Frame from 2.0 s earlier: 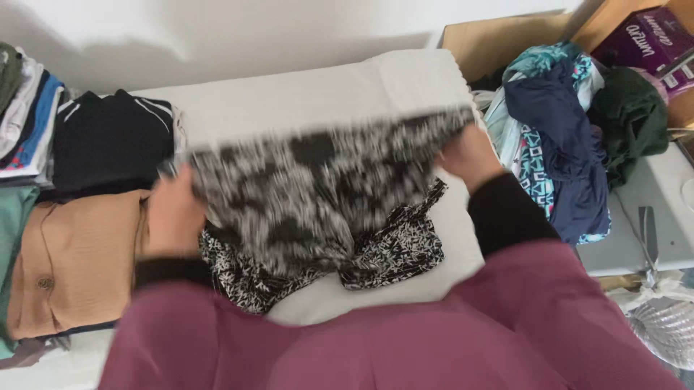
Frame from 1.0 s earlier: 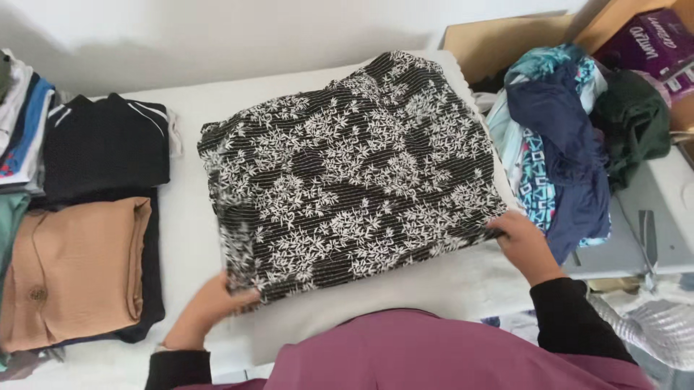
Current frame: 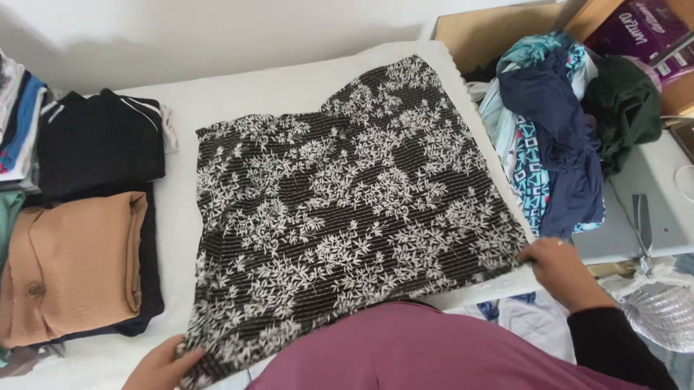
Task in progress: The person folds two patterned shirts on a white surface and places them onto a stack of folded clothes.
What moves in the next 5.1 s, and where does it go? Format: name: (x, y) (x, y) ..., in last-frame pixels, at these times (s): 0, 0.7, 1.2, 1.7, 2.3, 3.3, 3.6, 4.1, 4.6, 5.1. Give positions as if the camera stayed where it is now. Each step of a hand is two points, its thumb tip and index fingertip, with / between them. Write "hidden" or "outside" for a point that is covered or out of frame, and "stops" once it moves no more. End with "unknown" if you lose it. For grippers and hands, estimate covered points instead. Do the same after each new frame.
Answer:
black and white floral shirt: (347, 211) (346, 178) (345, 178) (345, 180) (343, 184) (350, 174) (361, 154) (364, 171) (340, 153) (342, 159)
left hand: (202, 348)/(203, 344) (217, 261)/(202, 248) (196, 271)/(190, 271) (122, 245)/(100, 199) (231, 236)/(199, 227) (240, 103)/(231, 106) (273, 127)/(262, 131) (286, 186)/(277, 171) (168, 69)/(160, 52) (222, 120)/(207, 118)
right hand: (541, 262)/(522, 257) (466, 185)/(462, 173) (426, 224)/(422, 208) (426, 225)/(423, 209) (476, 196)/(491, 177) (394, 138)/(399, 118) (391, 130)/(394, 112) (389, 140)/(390, 123) (389, 137)/(391, 121) (426, 96)/(422, 94)

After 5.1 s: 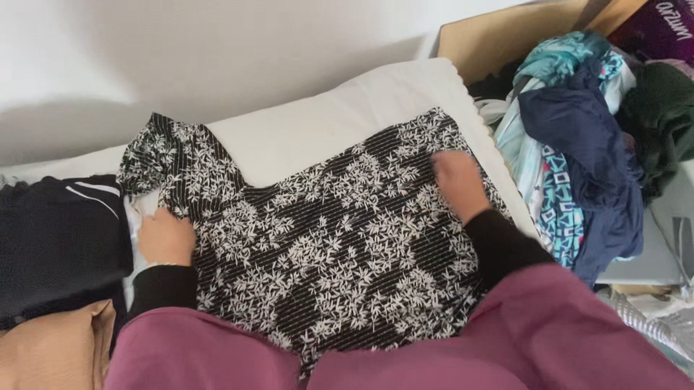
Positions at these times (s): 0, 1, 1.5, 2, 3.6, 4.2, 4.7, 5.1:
black and white floral shirt: (342, 255) (326, 237) (335, 251) (338, 263) (338, 305) (332, 281) stops
left hand: (186, 221)/(167, 221) (157, 222)/(152, 204) (316, 260)/(297, 229) (311, 297)/(300, 268) outside (185, 369)/(185, 343) outside outside
right hand: (438, 165)/(431, 160) (445, 110)/(451, 109) (368, 258)/(361, 226) (466, 273)/(454, 249) (628, 366)/(610, 360) (527, 238)/(526, 235) (530, 292)/(543, 273) (536, 268)/(538, 262)

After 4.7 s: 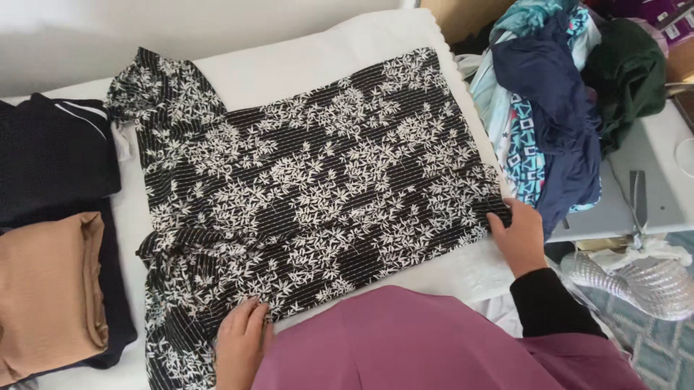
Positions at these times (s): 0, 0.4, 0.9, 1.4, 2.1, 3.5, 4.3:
black and white floral shirt: (314, 195) (314, 199) (313, 196) (313, 190) (309, 167) (338, 223) (348, 191)
left hand: (269, 322)/(265, 304) (220, 331)/(219, 304) (208, 321)/(213, 293) (171, 189)/(172, 174) (141, 158)/(165, 129) (192, 208)/(160, 190) (181, 122)/(173, 118)
right hand: (490, 214)/(504, 200) (498, 194)/(500, 190) (510, 195)/(502, 168) (446, 141)/(446, 127) (418, 74)/(413, 72) (345, 190)/(339, 189) (314, 209)/(309, 213)

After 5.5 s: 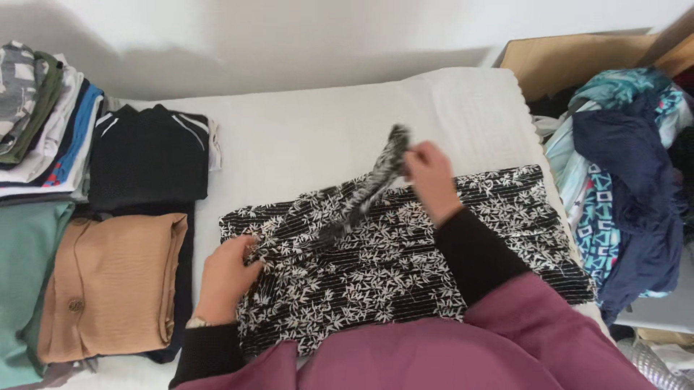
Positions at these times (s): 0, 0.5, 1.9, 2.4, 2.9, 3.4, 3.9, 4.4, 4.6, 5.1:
black and white floral shirt: (390, 255) (390, 267) (392, 253) (393, 259) (395, 265) (394, 264) (399, 286) (429, 361) (426, 331) (387, 298)
left hand: (262, 263)/(257, 243) (255, 268)/(253, 255) (289, 212)/(287, 209) (257, 256)/(255, 240) (224, 286)/(217, 267) (212, 365)/(207, 367) outside outside/(292, 377) outside/(236, 342) (237, 290)/(235, 282)
right hand: (406, 157)/(404, 159) (447, 218)/(453, 205) (469, 194)/(474, 209) (472, 212)/(475, 218) (470, 223)/(473, 204) (417, 294)/(412, 291) (419, 306)/(413, 297) outside/(299, 362) (344, 348)/(317, 325) (311, 219)/(246, 199)

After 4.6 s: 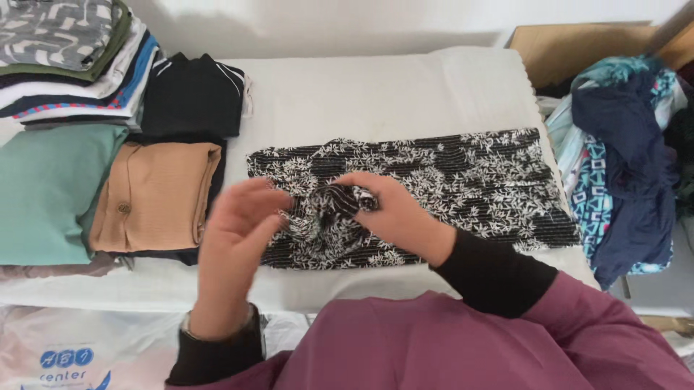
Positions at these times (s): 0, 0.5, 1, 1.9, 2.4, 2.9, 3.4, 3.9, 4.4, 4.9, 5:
black and white floral shirt: (418, 195) (389, 203) (401, 205) (409, 208) (407, 205) (404, 203) (404, 203) (405, 204) (398, 200) stops
left hand: (280, 223)/(270, 180) (260, 203)/(260, 195) (323, 253)/(321, 241) (333, 201)/(332, 200) (337, 203)/(323, 193) (316, 212)/(297, 210) (273, 210)/(264, 217) (296, 238)/(285, 230) (342, 195)/(343, 168) (343, 196)/(330, 170) (366, 197)/(355, 169)
right hand: (350, 210)/(331, 184) (333, 99)/(285, 80) (406, 134)/(386, 136) (489, 260)/(485, 247) (480, 194)/(486, 195) (483, 202)/(494, 202) (473, 200)/(476, 183) (444, 223)/(443, 199) (416, 197)/(418, 171) (521, 185)/(545, 174) (534, 187)/(558, 181)

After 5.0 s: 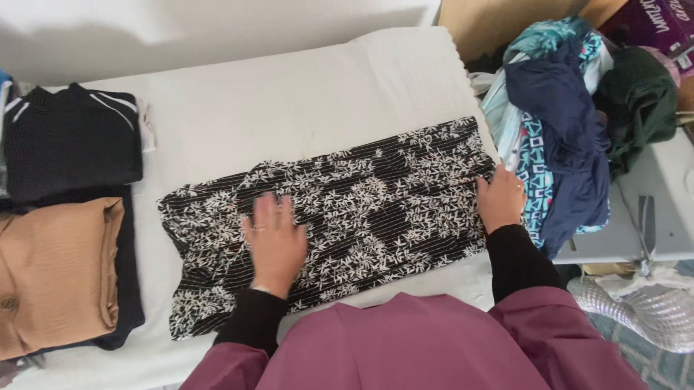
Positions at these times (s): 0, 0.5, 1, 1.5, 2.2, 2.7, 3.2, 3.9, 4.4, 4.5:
black and white floral shirt: (342, 222) (377, 220) (318, 180) (367, 194) (299, 224) (282, 234) (287, 236) (305, 255) (282, 261) (278, 264)
left hand: (306, 226)/(288, 197) (412, 158)/(419, 140) (451, 139)/(454, 131) (388, 123)/(408, 112) (275, 177)/(286, 183) (328, 259)/(325, 241) (395, 257)/(394, 235) (368, 318)/(379, 284) (250, 327)/(245, 307) (250, 335)/(242, 321)
right hand: (479, 178)/(501, 167) (487, 221)/(503, 213) (489, 215)/(504, 208) (419, 241)/(421, 226) (330, 295)/(313, 290) (381, 216)/(369, 219) (379, 166)/(346, 171) (374, 151)/(346, 165) (233, 185)/(227, 194) (227, 188)/(223, 195)

